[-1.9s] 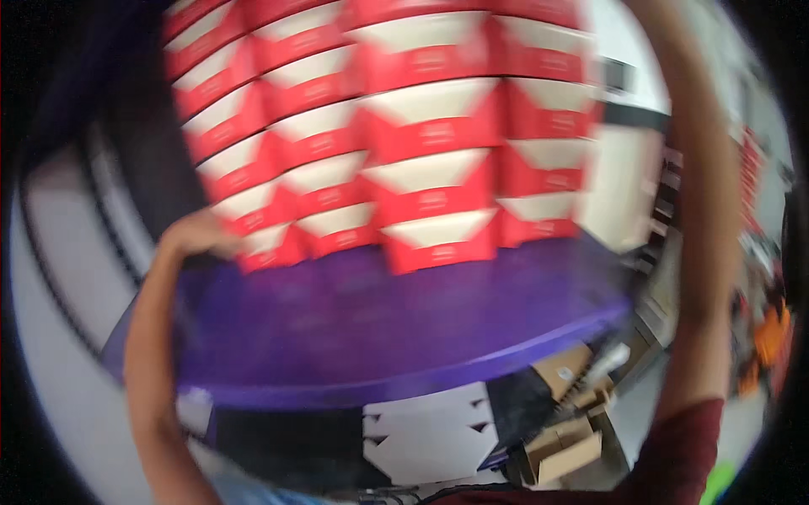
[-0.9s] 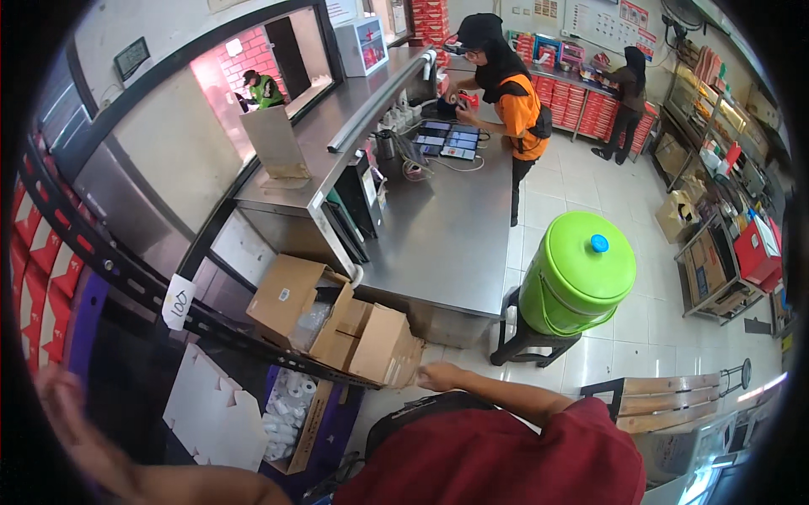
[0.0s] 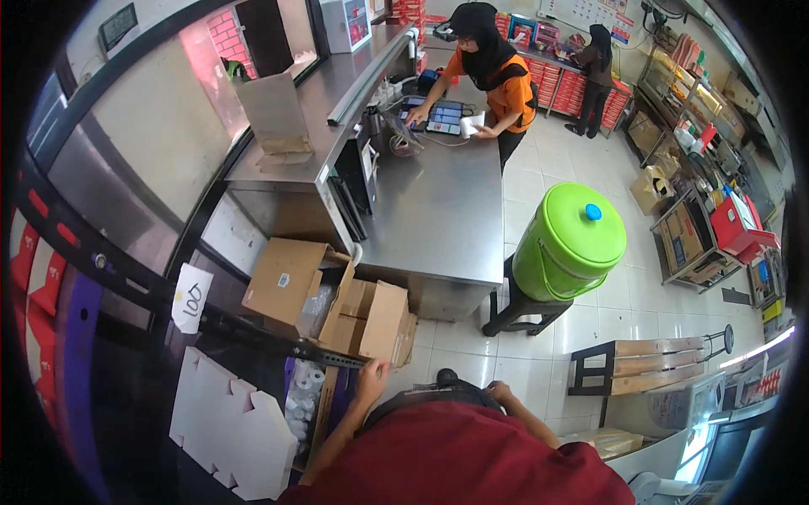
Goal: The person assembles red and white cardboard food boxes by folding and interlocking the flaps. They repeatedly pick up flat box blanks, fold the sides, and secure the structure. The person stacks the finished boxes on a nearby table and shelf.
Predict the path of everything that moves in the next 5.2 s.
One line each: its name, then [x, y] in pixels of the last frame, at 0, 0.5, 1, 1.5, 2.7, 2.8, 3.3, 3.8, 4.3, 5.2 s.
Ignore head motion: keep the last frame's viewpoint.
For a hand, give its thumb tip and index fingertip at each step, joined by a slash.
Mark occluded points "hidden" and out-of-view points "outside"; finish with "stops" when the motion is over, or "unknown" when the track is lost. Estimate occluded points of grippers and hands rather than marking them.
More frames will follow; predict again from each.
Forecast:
left hand: [387, 370]/[385, 365] [388, 380]/[377, 357] [386, 376]/[378, 356] [384, 375]/[376, 359] [469, 339]/[460, 338] [496, 327]/[486, 327] [588, 269]/[579, 271] [644, 207]/[639, 204] [685, 255]/[680, 256] [728, 273]/[724, 273]
right hand: [479, 391]/[484, 391] [477, 396]/[481, 396] [476, 391]/[483, 390] [478, 390]/[484, 390] [533, 376]/[535, 384] [540, 381]/[540, 389] [687, 364]/[697, 371] [665, 392]/[678, 402] [681, 348]/[679, 358] [718, 334]/[715, 339]

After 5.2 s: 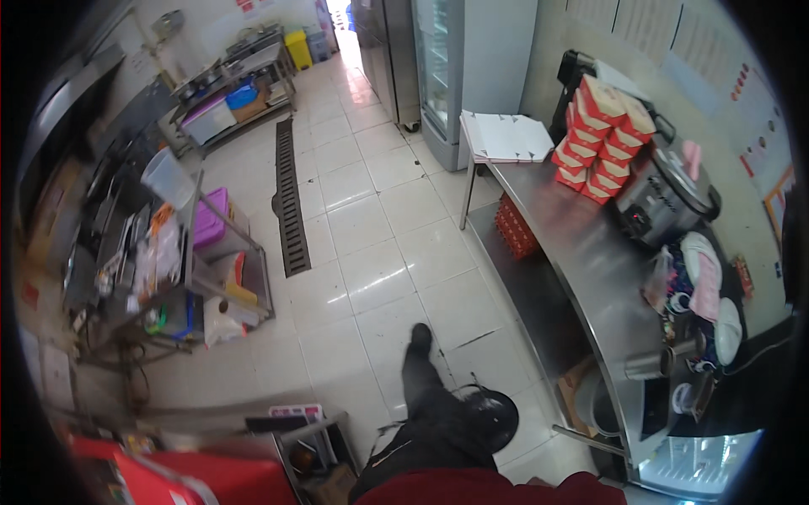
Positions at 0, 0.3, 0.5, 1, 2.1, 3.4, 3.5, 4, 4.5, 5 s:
red and cream cardboard food box: [508, 136] [508, 136] [508, 136] [508, 136] [498, 131] [463, 101] [473, 104] [405, 103] [340, 93] [286, 89]
left hand: [344, 467]/[346, 468] [308, 386]/[318, 392] [301, 318]/[308, 326] [317, 154]/[317, 151] [446, 107]/[450, 107] [464, 85]/[464, 110] [438, 89]/[450, 109] [424, 77]/[416, 97] [387, 94]/[376, 106] [310, 85]/[295, 95]
right hand: [518, 484]/[522, 477] [464, 250]/[474, 245] [457, 152]/[471, 143] [467, 156]/[478, 155] [463, 134]/[469, 149] [429, 76]/[441, 75] [430, 67]/[442, 76] [428, 83]/[430, 90] [379, 81]/[370, 88] [300, 83]/[296, 83]

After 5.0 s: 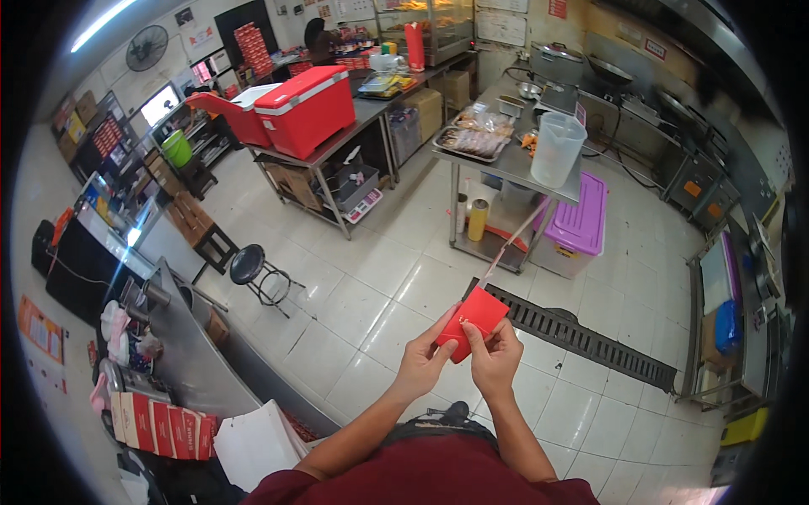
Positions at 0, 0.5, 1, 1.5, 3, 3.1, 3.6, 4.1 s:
red and cream cardboard food box: [480, 303] [503, 258] [521, 229] [540, 240] [532, 275] [532, 279] [527, 273] [510, 269]
left hand: [459, 347]/[449, 308] [465, 297]/[483, 269] [501, 245]/[500, 204] [518, 249]/[514, 210] [506, 253]/[522, 251] [501, 265]/[515, 262] [494, 276]/[504, 258] [472, 264]/[483, 259]
right hand: [466, 330]/[477, 326] [540, 273]/[539, 265] [530, 220]/[531, 217] [541, 227]/[546, 230] [532, 266]/[535, 254] [515, 281]/[524, 264] [514, 296]/[526, 280] [494, 282]/[501, 271]

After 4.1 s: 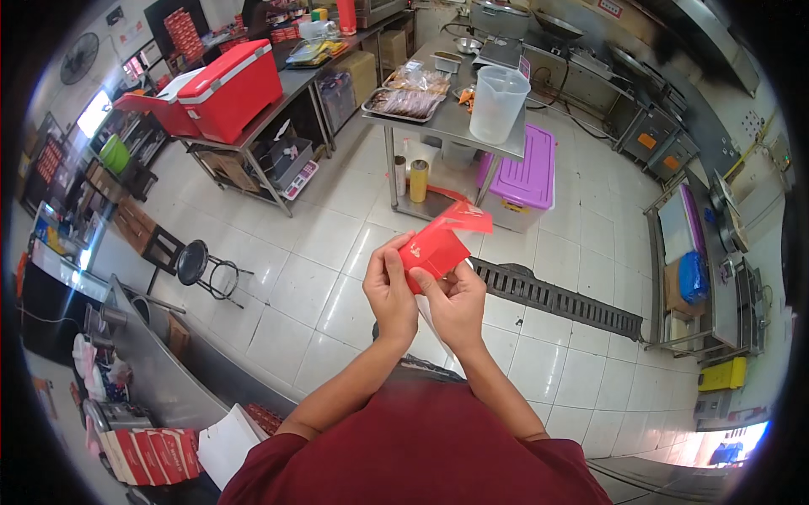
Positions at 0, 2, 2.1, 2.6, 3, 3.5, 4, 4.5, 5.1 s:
red and cream cardboard food box: [440, 247] [426, 294] [440, 316] [430, 303] [445, 310] [446, 318] [445, 325] [499, 260] [504, 260]
left hand: [393, 250]/[408, 239] [398, 284]/[384, 258] [398, 284]/[385, 249] [430, 308]/[430, 308] [415, 293]/[423, 295] [410, 301]/[422, 307] [405, 310]/[417, 305] [457, 238]/[468, 238] [477, 230]/[480, 247]
right hand: [420, 268]/[427, 254] [451, 349]/[454, 332] [454, 335]/[459, 332] [463, 325]/[464, 311] [472, 312]/[482, 291] [473, 316]/[468, 312] [483, 316]/[471, 313] [552, 263]/[533, 264] [551, 254]/[532, 257]

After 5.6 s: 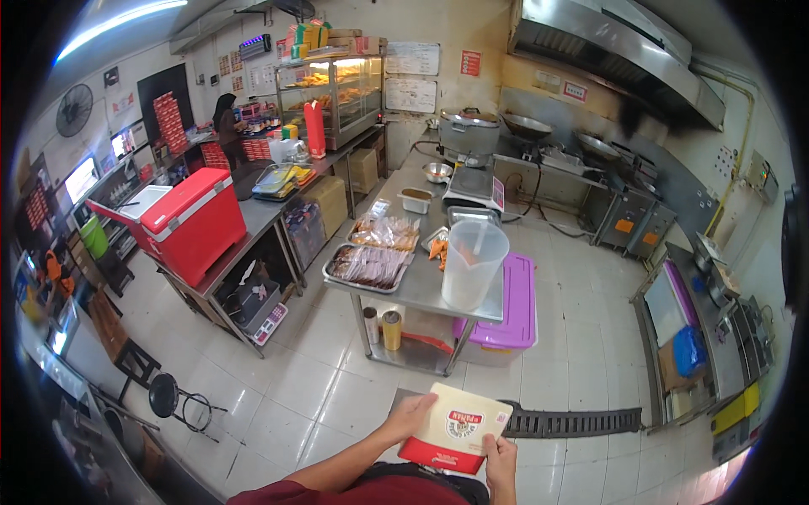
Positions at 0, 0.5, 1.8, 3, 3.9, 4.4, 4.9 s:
red and cream cardboard food box: [456, 431] [570, 392] [626, 304] [603, 296] [594, 373] [575, 447] outside
left hand: [436, 398]/[442, 406] [561, 374]/[561, 374] [620, 293]/[610, 306] [603, 292]/[591, 299] [614, 377]/[605, 390] [613, 455]/[580, 472] outside
right hand: [493, 436]/[482, 438] [586, 403]/[580, 400] [643, 296]/[643, 308] [607, 285]/[604, 290] [574, 364]/[572, 371] [549, 405]/[523, 428] outside

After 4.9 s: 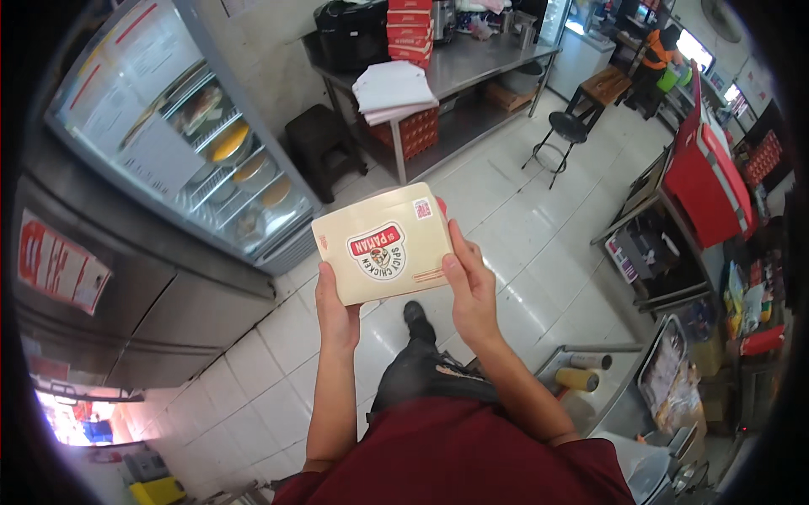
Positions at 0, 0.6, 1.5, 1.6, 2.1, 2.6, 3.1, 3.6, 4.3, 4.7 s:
red and cream cardboard food box: [383, 245] [401, 197] [405, 77] [408, 77] [400, 71] [390, 65] [396, 60] [406, 62] [423, 65] [428, 60]
left hand: [319, 263]/[346, 248] [354, 194]/[356, 188] [395, 71]/[377, 81] [392, 67]/[381, 80] [389, 61]/[387, 63] [388, 61]/[395, 55] [397, 59]/[406, 55] [409, 57]/[416, 56] [420, 63]/[429, 60] [423, 60]/[434, 57]
right hand: [446, 260]/[456, 222] [429, 161]/[424, 149] [412, 76]/[423, 69] [417, 76]/[430, 72] [424, 61]/[427, 65] [398, 60]/[409, 59] [402, 56]/[415, 55] [411, 58]/[424, 56] [425, 63]/[438, 59] [430, 59]/[443, 55]

